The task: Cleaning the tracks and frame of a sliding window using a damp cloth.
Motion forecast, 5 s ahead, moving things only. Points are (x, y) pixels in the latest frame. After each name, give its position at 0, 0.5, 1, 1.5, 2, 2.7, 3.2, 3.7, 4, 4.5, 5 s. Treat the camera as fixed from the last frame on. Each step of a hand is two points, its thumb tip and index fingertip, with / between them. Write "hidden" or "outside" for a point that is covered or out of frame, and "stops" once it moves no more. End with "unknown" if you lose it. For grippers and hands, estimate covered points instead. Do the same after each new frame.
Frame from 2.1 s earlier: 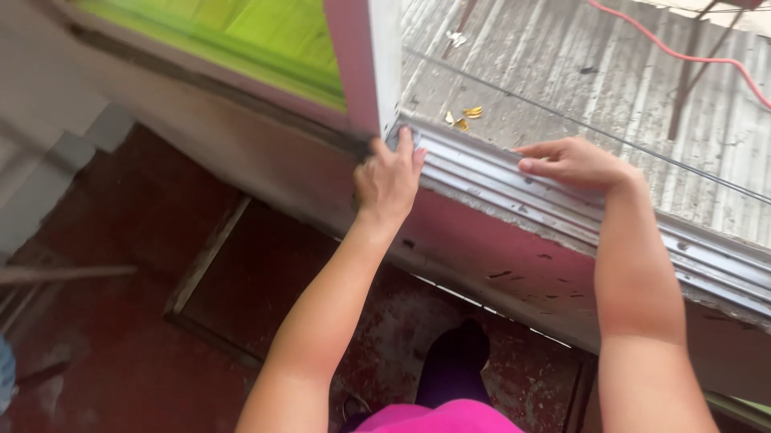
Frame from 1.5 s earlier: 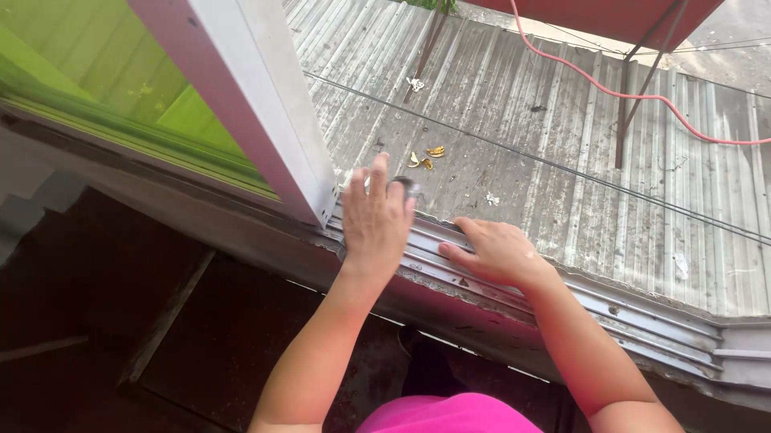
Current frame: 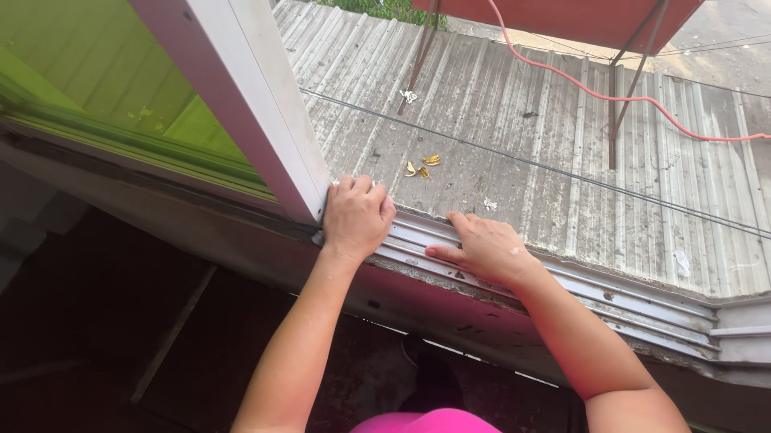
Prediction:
dark grey cloth with pale edges: (343, 214) (396, 222) (363, 219) (400, 213) (388, 207) (391, 213) (387, 212) (296, 240) (269, 214) (180, 191) (273, 219)
left hand: (392, 198)/(382, 202) (421, 210)/(411, 212) (397, 207)/(392, 207) (405, 221)/(406, 201) (403, 216)/(396, 205) (408, 217)/(400, 205) (393, 228)/(396, 210) (311, 243)/(315, 230) (275, 222)/(285, 215) (187, 201)/(185, 185) (285, 226)/(281, 208)
right hand: (428, 247)/(450, 219) (437, 246)/(451, 213) (423, 260)/(441, 197) (427, 268)/(435, 210) (417, 272)/(435, 187) (421, 273)/(435, 189) (419, 269)/(431, 190) (377, 259)/(379, 186) (307, 224)/(338, 153) (296, 217)/(331, 166) (304, 209)/(331, 169)

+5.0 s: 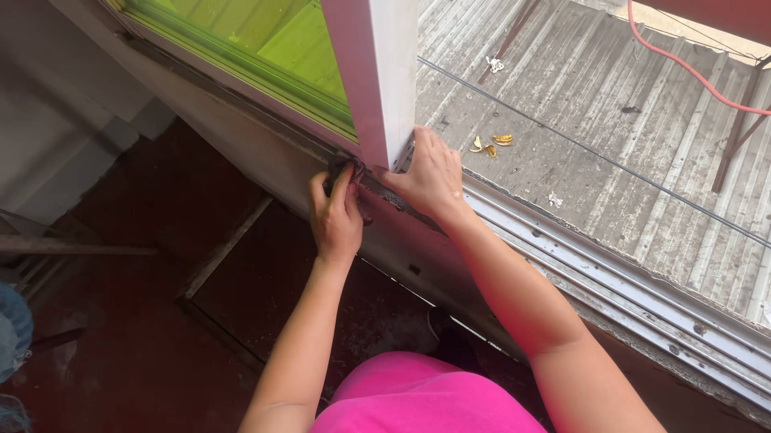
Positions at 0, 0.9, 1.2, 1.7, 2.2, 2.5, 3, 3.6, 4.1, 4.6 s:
dark grey cloth with pale edges: (345, 176) (353, 155) (348, 154) (347, 150) (341, 162) (357, 168) (476, 205) (558, 248) (730, 358) (535, 251)
white-framed sliding glass panel: (304, 51) (304, 51) (253, 21) (274, 25) (445, 107) (542, 163) (575, 158) (553, 163) (589, 147) (589, 147)
left hand: (354, 185)/(355, 167) (367, 147)/(343, 127) (388, 155)/(337, 135) (382, 159)/(337, 134) (375, 173)/(332, 144) (391, 182)/(354, 157) (497, 228)/(479, 195) (570, 258)/(567, 237) (738, 370)/outside (567, 250)/(586, 243)
right hand: (376, 173)/(411, 138) (412, 88)/(388, 79) (405, 77)/(379, 75) (441, 87)/(378, 77) (645, 212)/(583, 186) outside outside outside outside outside

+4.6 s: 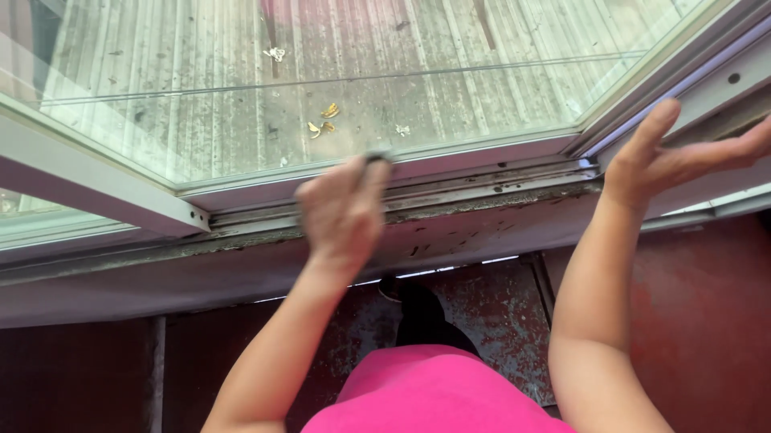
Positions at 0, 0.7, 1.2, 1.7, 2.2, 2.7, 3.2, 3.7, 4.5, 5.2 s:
dark grey cloth with pale edges: (359, 180) (477, 167) (437, 156) (145, 227) (134, 225) (77, 248) (19, 284) (43, 243) (491, 187) (502, 188)
white-framed sliding glass panel with screw holes: (66, 202) (66, 202) (66, 202) (66, 202) (66, 202) (66, 202) outside (1, 148) (359, 92) (392, 96)
left hand: (381, 160)/(389, 144) (526, 159)/(538, 122) (464, 169)/(473, 143) (196, 207)/(141, 223) (182, 206)/(127, 223) (100, 240)/(85, 244) (38, 265)/(18, 264) (83, 246)/(46, 228) (529, 187)/(546, 167) (529, 192)/(551, 172)
right hand: (669, 100)/(770, 108) (625, 132)/(702, 134) (663, 126)/(727, 133) unknown

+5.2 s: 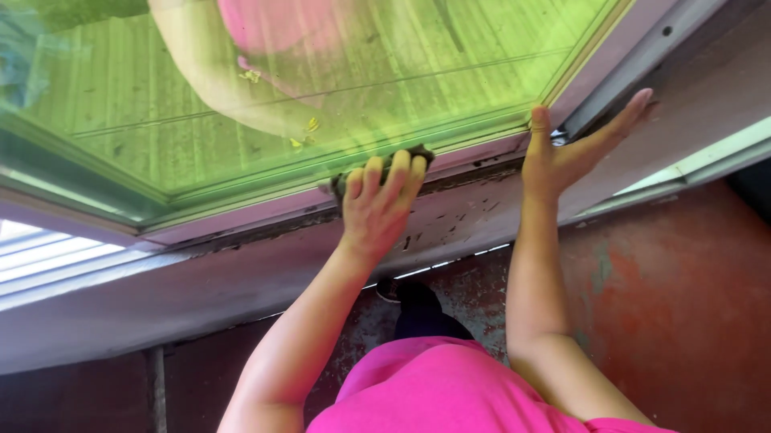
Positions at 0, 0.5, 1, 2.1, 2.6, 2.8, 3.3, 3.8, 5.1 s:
dark grey cloth with pale edges: (376, 176) (456, 150) (120, 291) outside (82, 385) (92, 358) (119, 289) (188, 184) hidden
left hand: (408, 174)/(417, 151) (482, 150)/(486, 126) (141, 284)/(128, 257) outside unknown

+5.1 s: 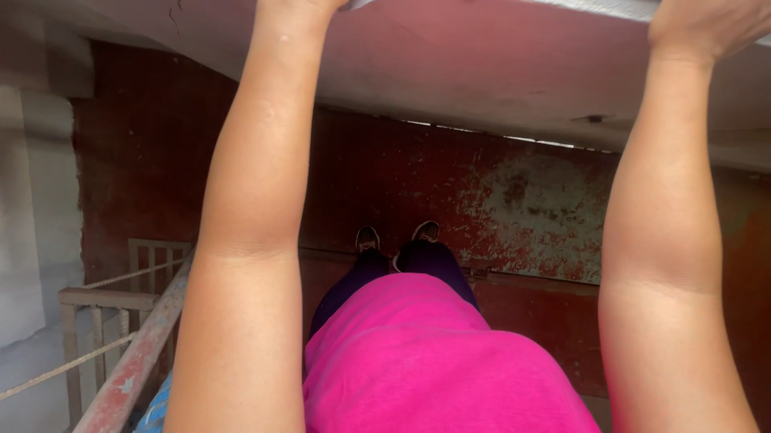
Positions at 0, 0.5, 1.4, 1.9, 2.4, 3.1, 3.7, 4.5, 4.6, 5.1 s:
dark grey cloth with pale edges: hidden hidden (342, 24) (629, 34) (602, 35) (604, 12) (570, 15) (643, 5) outside (720, 5)

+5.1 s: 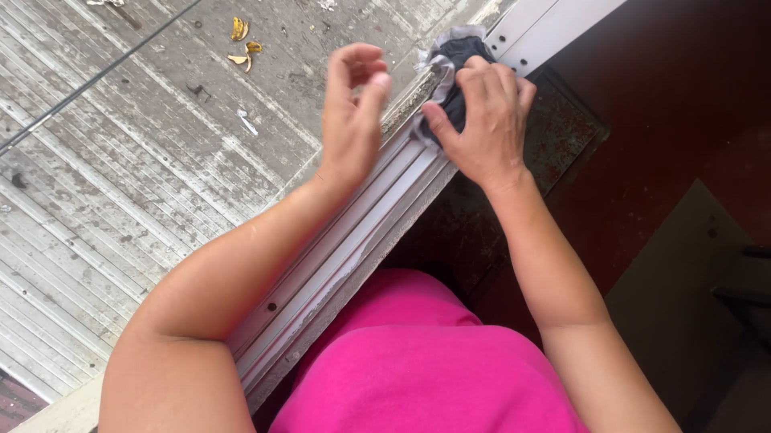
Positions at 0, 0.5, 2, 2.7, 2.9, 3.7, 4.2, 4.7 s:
dark grey cloth with pale edges: (455, 82) (468, 71) (474, 89) (468, 89) (399, 184) (479, 97) (480, 111) (505, 58)
left hand: (381, 84)/(377, 58) (378, 72)/(383, 66) (384, 74)/(391, 69) (385, 75)/(391, 69) (379, 72)/(382, 67) (380, 76)/(382, 72) (380, 77)/(381, 73) (370, 64)/(375, 64)
right hand: (422, 111)/(448, 87) (453, 84)/(481, 48) (464, 82)/(473, 60) (445, 102)/(447, 82) (367, 219)/(361, 185) (445, 142)/(434, 105) (428, 161)/(422, 123) (474, 102)/(470, 66)

